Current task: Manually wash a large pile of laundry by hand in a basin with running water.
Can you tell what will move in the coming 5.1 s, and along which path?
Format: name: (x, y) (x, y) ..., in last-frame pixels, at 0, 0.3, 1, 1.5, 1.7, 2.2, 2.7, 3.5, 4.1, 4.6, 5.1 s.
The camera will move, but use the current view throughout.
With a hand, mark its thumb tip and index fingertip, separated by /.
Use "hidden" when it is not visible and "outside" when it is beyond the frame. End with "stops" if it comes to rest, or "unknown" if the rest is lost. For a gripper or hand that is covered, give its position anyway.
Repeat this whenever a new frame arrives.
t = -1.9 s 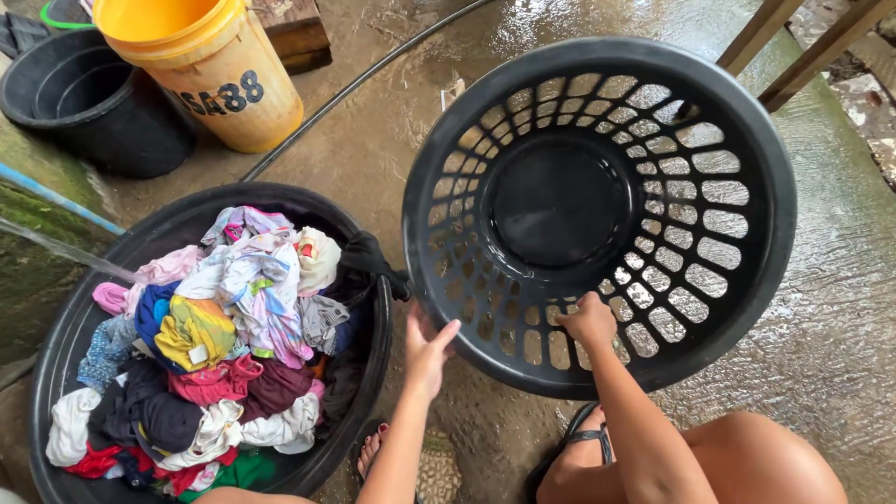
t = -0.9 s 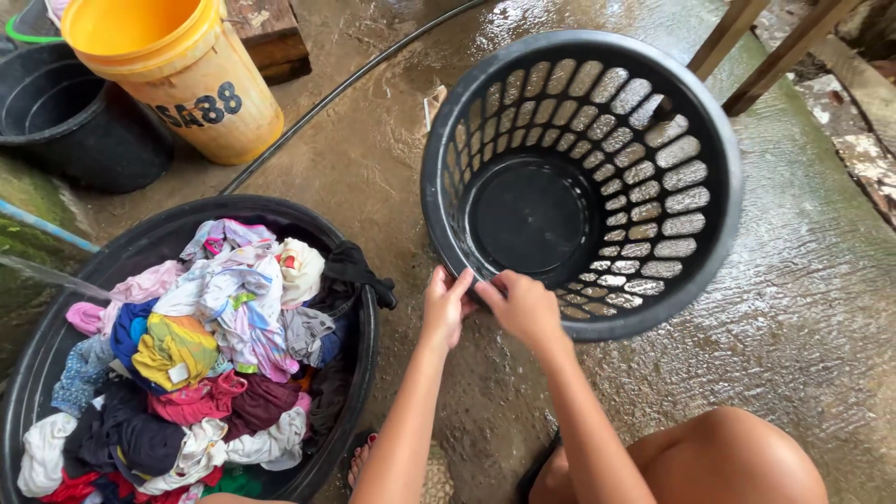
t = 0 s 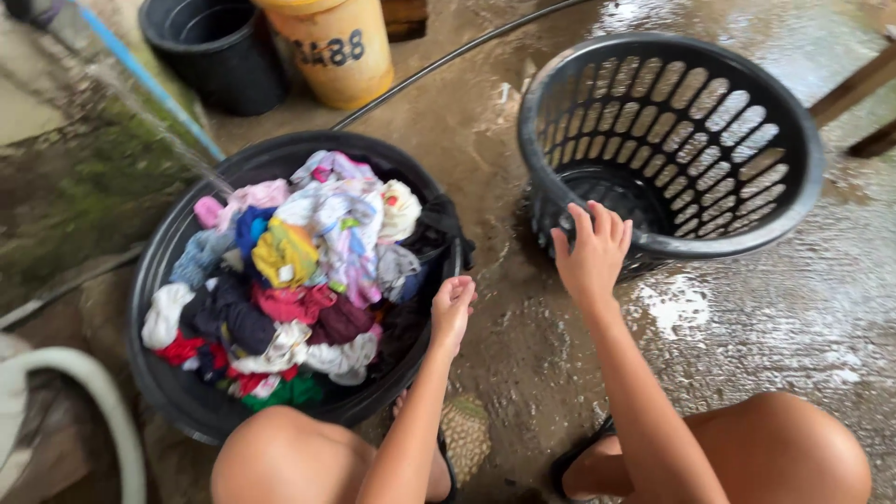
black plastic laundry basket: (658, 154) (512, 225) stops
small white garment: (343, 357) (343, 357) (343, 357) (343, 357) (343, 357) (358, 372) (366, 372) (363, 367) (344, 353) (317, 344) (362, 366)
left hand: (471, 284)/(472, 281) (427, 298)/(428, 295) (358, 314)/(359, 308) (340, 344)/(337, 339) (337, 365)/(332, 358) (364, 395)/(358, 365) (345, 370)/(348, 349) (347, 383)/(348, 352) (334, 356)/(327, 347) (275, 358)/(269, 343) (352, 391)/(351, 369)
right hand: (554, 232)/(570, 210) (458, 281)/(464, 264) (371, 301)/(376, 287) (379, 324)/(382, 308) (382, 336)/(386, 317) (377, 395)/(375, 352) (378, 376)/(383, 347) (383, 359)/(383, 353) (370, 371)/(369, 335) (365, 346)/(371, 334) (383, 388)/(380, 360)

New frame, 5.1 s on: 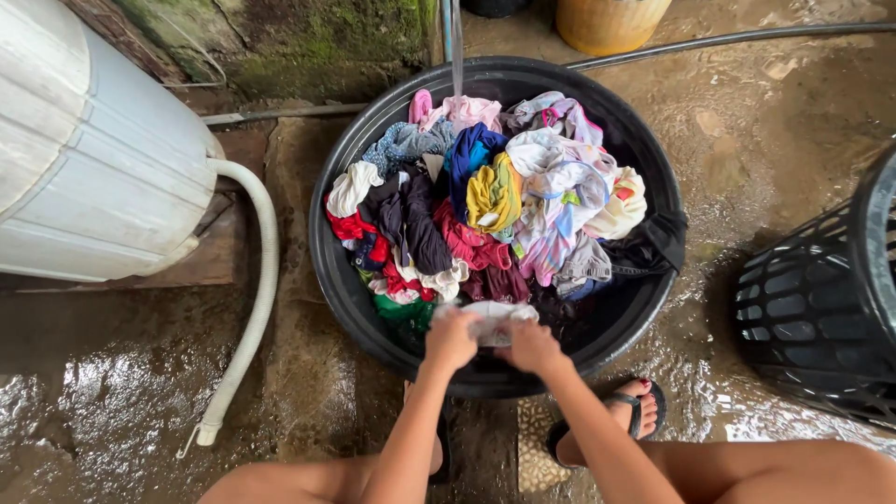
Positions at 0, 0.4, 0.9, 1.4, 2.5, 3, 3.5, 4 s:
small white garment: (490, 321) (481, 334) (472, 336) (499, 342) (465, 318) (477, 314) (483, 315) (473, 309)
left hand: (470, 338)/(479, 317) (465, 352)/(469, 336) (467, 325)/(468, 312) (480, 300)/(494, 311) (446, 294)/(450, 304) (460, 282)/(470, 291) (469, 341)/(471, 320) (455, 291)/(463, 291)
right hand: (498, 351)/(505, 322) (495, 349)/(494, 336) (478, 349)/(491, 332) (504, 319)/(508, 324) (484, 322)/(492, 311) (479, 299)/(483, 299) (506, 328)/(503, 308) (483, 319)/(489, 308)

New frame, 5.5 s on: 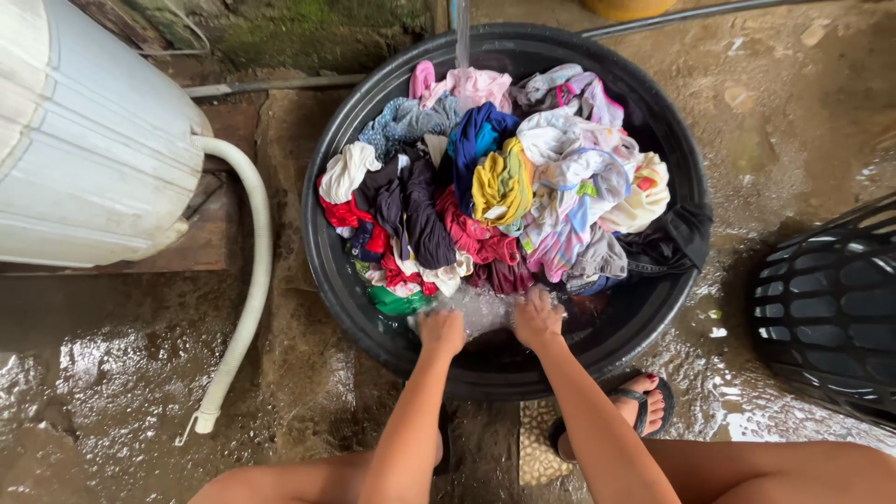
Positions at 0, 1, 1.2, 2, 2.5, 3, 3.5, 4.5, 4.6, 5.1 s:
small white garment: (483, 311) (484, 304) (491, 293) (491, 307) (522, 281) (469, 290) (495, 291) (840, 344) stops
dark brown garment: hidden hidden hidden hidden hidden hidden hidden (490, 329) (487, 324) (512, 313)
left hand: (459, 330)/(461, 323) (472, 280)/(477, 283) (487, 286)/(461, 271) (488, 330)/(476, 307) (509, 312)/(505, 290) (439, 295)/(455, 280) (507, 284)/(509, 295) (504, 344)/(487, 322) (498, 337)/(483, 334) (474, 288)/(485, 275)
right hand: (520, 312)/(520, 297) (497, 291)/(505, 301) (520, 287)/(537, 291) (508, 309)/(510, 304) (576, 290)/(579, 281) (509, 295)/(490, 286) (528, 280)/(518, 285) (851, 333)/(815, 285) (766, 313)/(732, 283) (548, 345)/(554, 290)

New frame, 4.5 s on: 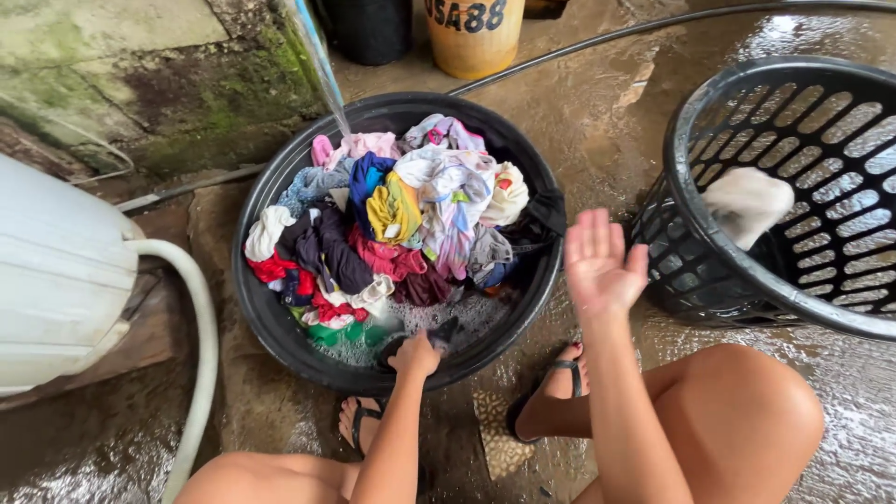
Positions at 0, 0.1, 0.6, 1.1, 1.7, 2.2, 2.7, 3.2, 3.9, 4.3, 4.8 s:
dark brown garment: (427, 340) (424, 337) (429, 311) (390, 307) (422, 351) (420, 350) (382, 340) (403, 328) (424, 347) (430, 356) (405, 321)
left hand: (442, 349)/(424, 336) (435, 345)/(423, 348) (389, 294)/(397, 284) (331, 305)/(325, 308) (404, 359)/(403, 337) (398, 350)/(392, 335) (371, 309)/(385, 319) (381, 322)/(376, 315) (410, 350)/(407, 342) (415, 373)/(413, 362) (379, 343)/(363, 329)
right hand: (639, 245)/(611, 220) (586, 248)/(564, 235) (468, 331)/(460, 285) (446, 294)/(446, 276) (432, 364)/(434, 333) (443, 341)/(445, 337) (348, 365)/(352, 355) (422, 308)/(434, 297) (431, 336)/(427, 324) (450, 358)/(447, 353) (436, 315)/(454, 308)

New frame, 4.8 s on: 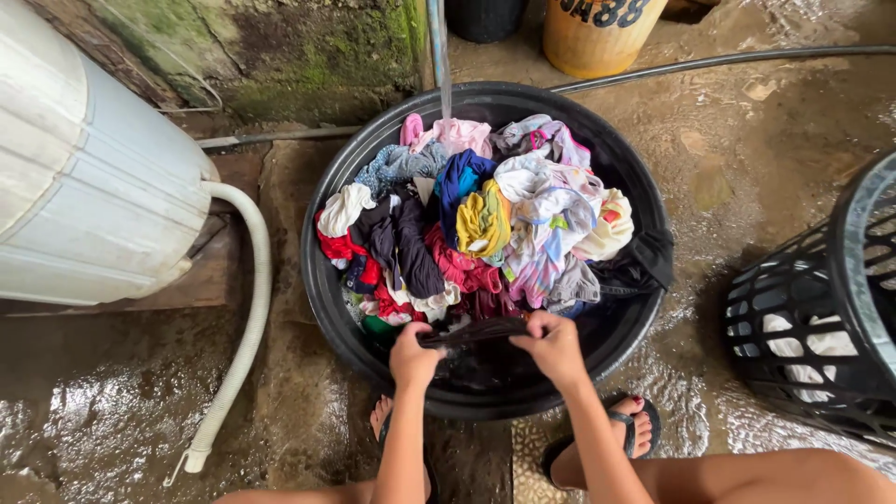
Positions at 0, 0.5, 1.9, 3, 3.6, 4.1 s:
dark brown garment: (476, 337) (504, 302) (452, 326) (492, 322) (482, 359) (476, 336)
left hand: (443, 352)/(427, 332) (450, 319)/(439, 310) (431, 316)/(434, 297) (451, 310)/(445, 303) (462, 366)/(456, 357) (460, 357)/(451, 339)
right hand: (513, 340)/(537, 339) (546, 293)/(558, 267) (473, 341)/(468, 326) (526, 341)/(538, 303) (492, 363)/(496, 358) (491, 335)/(501, 327)

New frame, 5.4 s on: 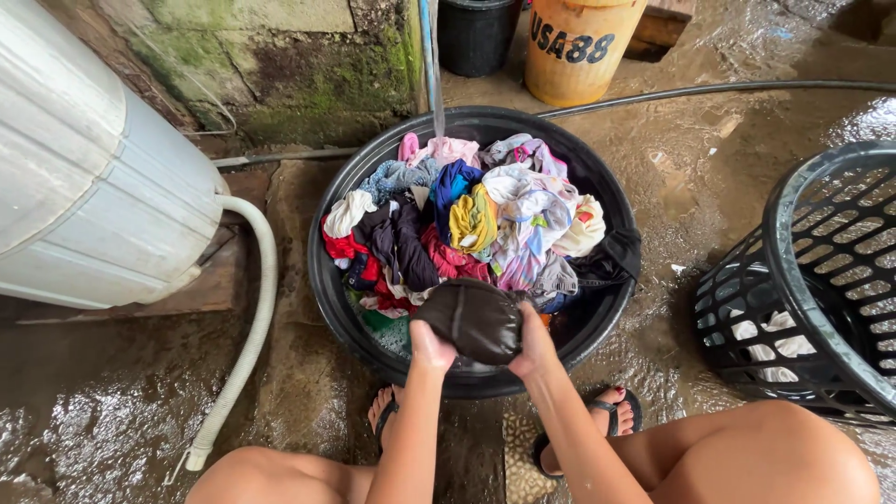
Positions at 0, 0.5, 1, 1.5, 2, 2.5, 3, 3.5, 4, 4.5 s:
dark brown garment: (473, 321) (486, 316) (486, 323) (467, 336) (495, 341) (851, 256) (831, 318) hidden hidden hidden
orange garment: (545, 319) (545, 319) (545, 319) (545, 319) (545, 319) (544, 314) (527, 319) (510, 308) (474, 324) (469, 351)
left hand: (437, 301)/(453, 292) (438, 289)/(447, 271) (450, 285)/(474, 296) (496, 305)/(494, 315) (498, 300)/(504, 318) (541, 338)/(546, 314) (510, 315)/(506, 314) (480, 274)/(495, 269) (443, 326)/(438, 312) (452, 343)/(448, 328)
right hand: (515, 301)/(496, 303) (527, 299)/(495, 298) (510, 288)/(507, 289) (464, 390)/(456, 369) (516, 322)/(511, 316) (883, 294)/outside (570, 290)/(567, 283) (531, 285)/(492, 291) (502, 321)/(504, 318) (496, 342)/(500, 343)

